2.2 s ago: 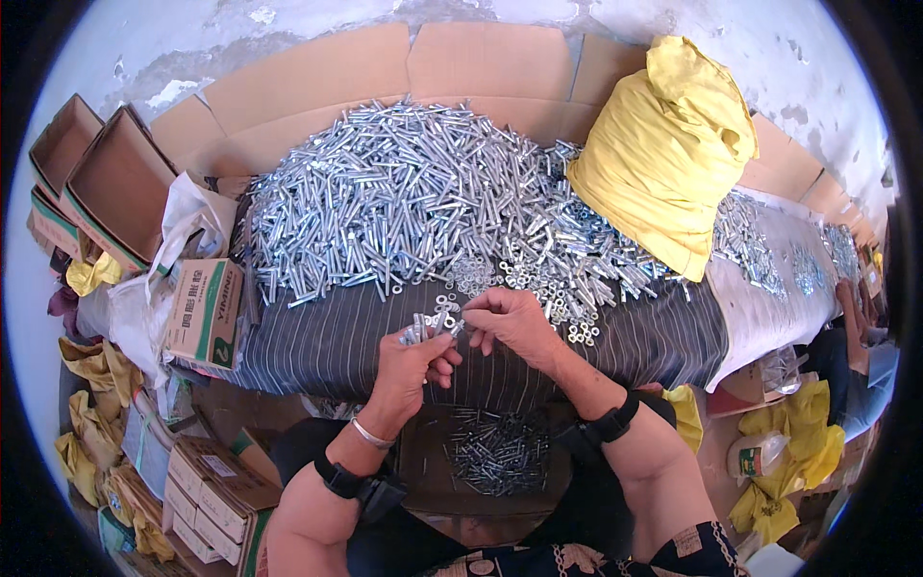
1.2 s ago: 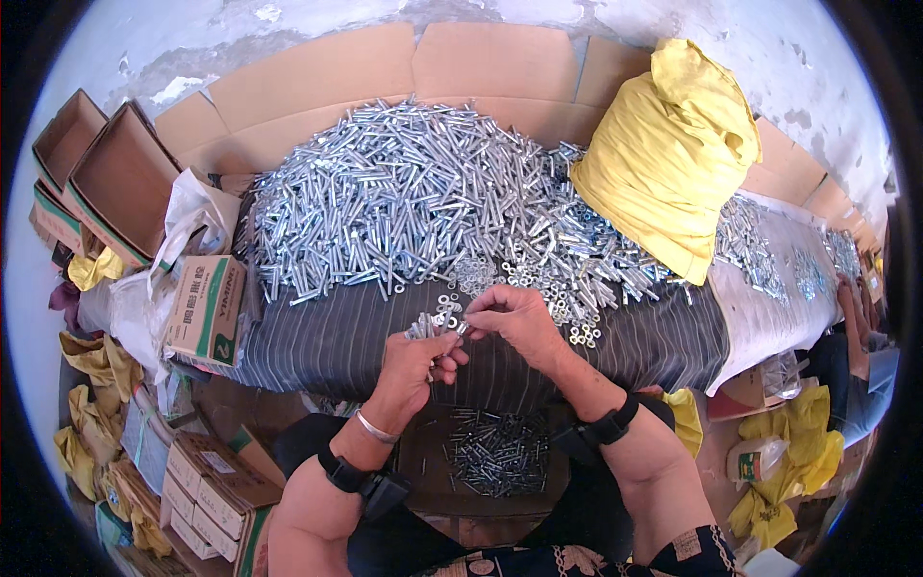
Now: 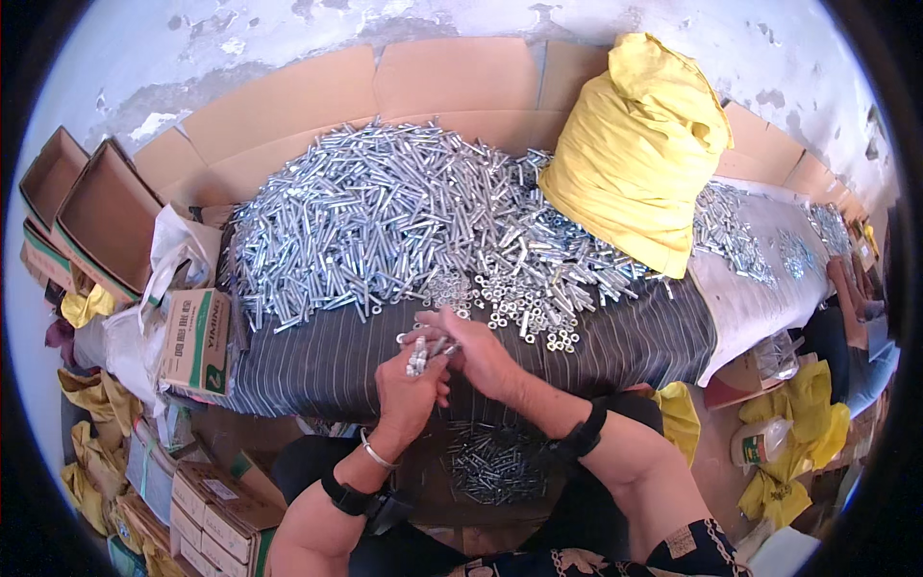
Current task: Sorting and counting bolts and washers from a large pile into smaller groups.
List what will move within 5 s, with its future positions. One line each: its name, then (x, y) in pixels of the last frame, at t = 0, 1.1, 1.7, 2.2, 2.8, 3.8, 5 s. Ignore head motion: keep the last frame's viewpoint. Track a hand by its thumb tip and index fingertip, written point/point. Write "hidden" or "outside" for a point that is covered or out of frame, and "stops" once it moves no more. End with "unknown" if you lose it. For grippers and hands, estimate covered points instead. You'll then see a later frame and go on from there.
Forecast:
bunch of silver bolts: (420, 356) (420, 355) (407, 351) (381, 342) (381, 342) (389, 343) (401, 345)
silver metal sleeve: hidden (474, 305) (438, 356) (411, 352) (410, 348) (419, 347) (430, 356)
left hand: (442, 358)/(444, 353) (453, 360)/(458, 361) (441, 355)/(445, 359) (411, 340)/(417, 342) (411, 341)/(415, 343) (417, 343)/(423, 346) (430, 347)/(433, 352)
right hand: (454, 304)/(424, 317) (483, 294)/(475, 287) (443, 342)/(445, 346) (440, 324)/(440, 317) (452, 334)/(453, 333) (449, 328)/(450, 327) (443, 329)/(445, 328)

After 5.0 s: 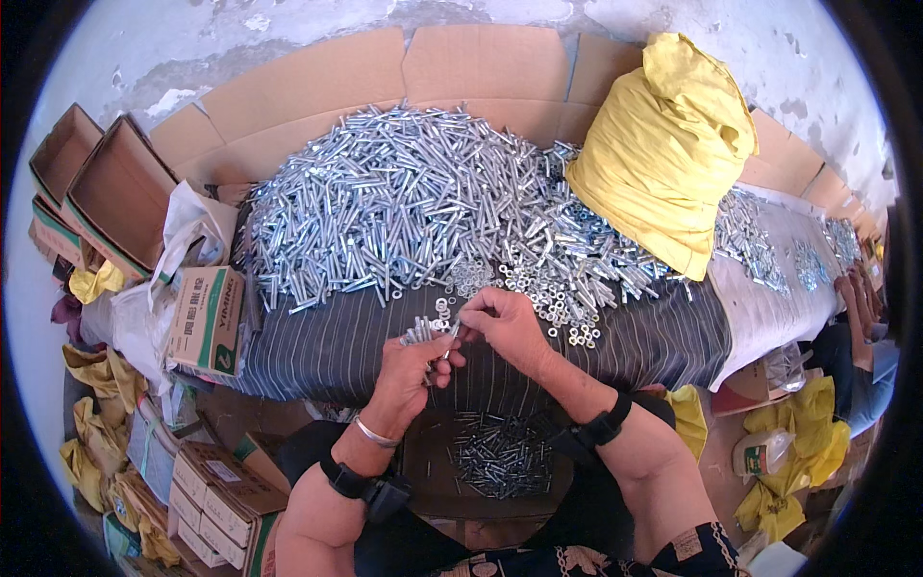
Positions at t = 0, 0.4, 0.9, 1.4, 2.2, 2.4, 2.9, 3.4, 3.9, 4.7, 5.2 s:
bunch of silver bolts: (420, 333) (421, 330) (429, 331) (430, 332) (432, 333) (436, 331) (426, 329) (441, 335) (398, 321) (433, 342) (438, 340)
silver metal sleeve: (448, 345) (449, 341) (459, 342) (461, 339) (457, 336) (459, 331) (457, 335) (459, 326) (429, 313) hidden hidden
left hand: (449, 336)/(452, 342) (448, 334)/(453, 340) (459, 335)/(462, 343) (459, 335)/(462, 341) (456, 334)/(454, 337) (457, 331)/(456, 334) (456, 333)/(457, 339) (451, 332)/(447, 331) (433, 323)/(435, 327) (465, 349)/(470, 351) (468, 349)/(464, 352)
right hand: (463, 318)/(465, 317) (499, 311)/(490, 295) (499, 299)/(506, 298) (475, 317)/(478, 319) (468, 317)/(464, 316) (471, 314)/(467, 314) (472, 315)/(467, 312) (479, 288)/(480, 314) (461, 324)/(447, 303) (546, 268)/(547, 267) (492, 303)/(480, 297)

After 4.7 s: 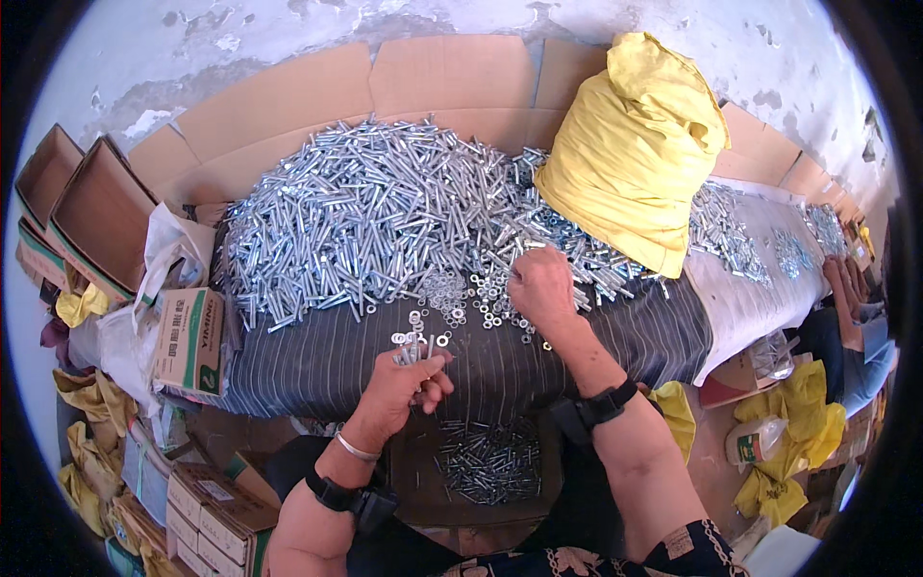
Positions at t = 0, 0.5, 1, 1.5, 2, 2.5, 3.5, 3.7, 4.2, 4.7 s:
bunch of silver bolts: (411, 353) (416, 351) (407, 348) (386, 342) (399, 347) (401, 345) (404, 343) stops
silver metal sleeve: hidden (456, 318) (441, 347) (415, 339) (429, 347) (430, 345) stops
left hand: (442, 359)/(447, 360) (445, 358)/(442, 362) (435, 349)/(445, 356) (412, 337)/(423, 333) (427, 344)/(435, 353) unknown
right hand: (520, 275)/(522, 274) (467, 312)/(455, 307) (443, 332)/(444, 337) (450, 341)/(450, 337) (454, 335)/(458, 331) (450, 321)/(452, 326) (483, 303)/(484, 304) (480, 297)/(484, 296) (470, 304)/(472, 301) (449, 327)/(450, 328)

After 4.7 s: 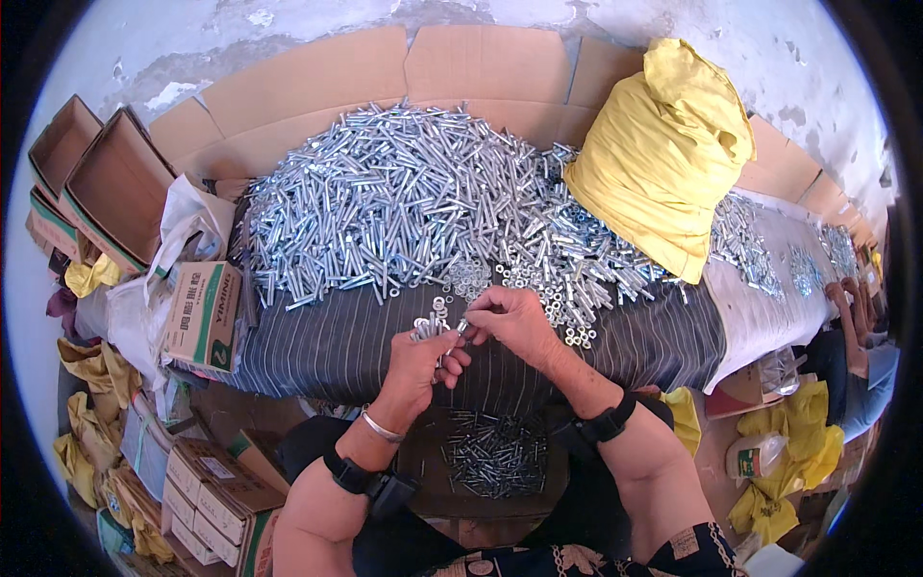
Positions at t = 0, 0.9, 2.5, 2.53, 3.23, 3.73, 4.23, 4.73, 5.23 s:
bunch of silver bolts: (428, 330) (430, 330) (442, 339) (440, 340) (436, 333) (428, 334) (390, 321) (382, 320) (391, 320)
silver metal sleeve: hidden hidden hidden hidden (464, 301) (451, 340) (419, 324) (409, 321) (419, 324)
left hand: (454, 331)/(461, 340) (451, 330)/(453, 338) (469, 345)/(472, 357) (468, 344)/(471, 356) (464, 335)/(470, 346) (454, 333)/(461, 343) (416, 314)/(428, 319) (408, 313)/(418, 318) (416, 314)/(426, 321)
right hand: (471, 316)/(471, 317) (476, 292)/(475, 300) (542, 273)/(543, 265) (543, 272)/(544, 262) (474, 314)/(464, 282) (459, 325)/(460, 327) (451, 305)/(446, 293) (468, 301)/(464, 293) (455, 312)/(460, 311)

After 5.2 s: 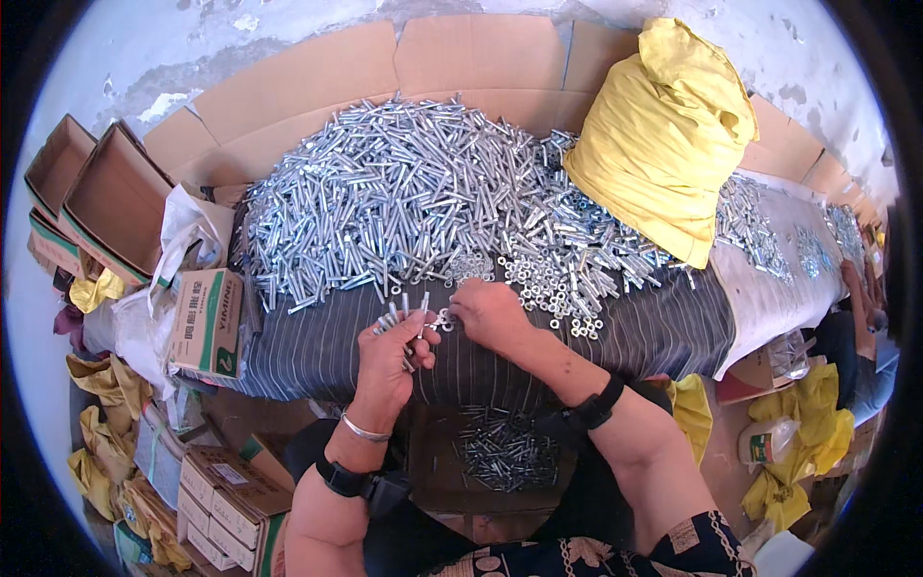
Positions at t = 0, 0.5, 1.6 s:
bunch of silver bolts: (392, 319) (396, 320) (423, 324)
silver metal sleeve: (421, 322) (425, 322) (448, 342)
left hand: (417, 312)/(428, 318) (423, 316)/(432, 322) (448, 326)/(456, 331)
right hand: (458, 307)/(462, 306) (455, 298)/(455, 295) (466, 325)/(463, 318)

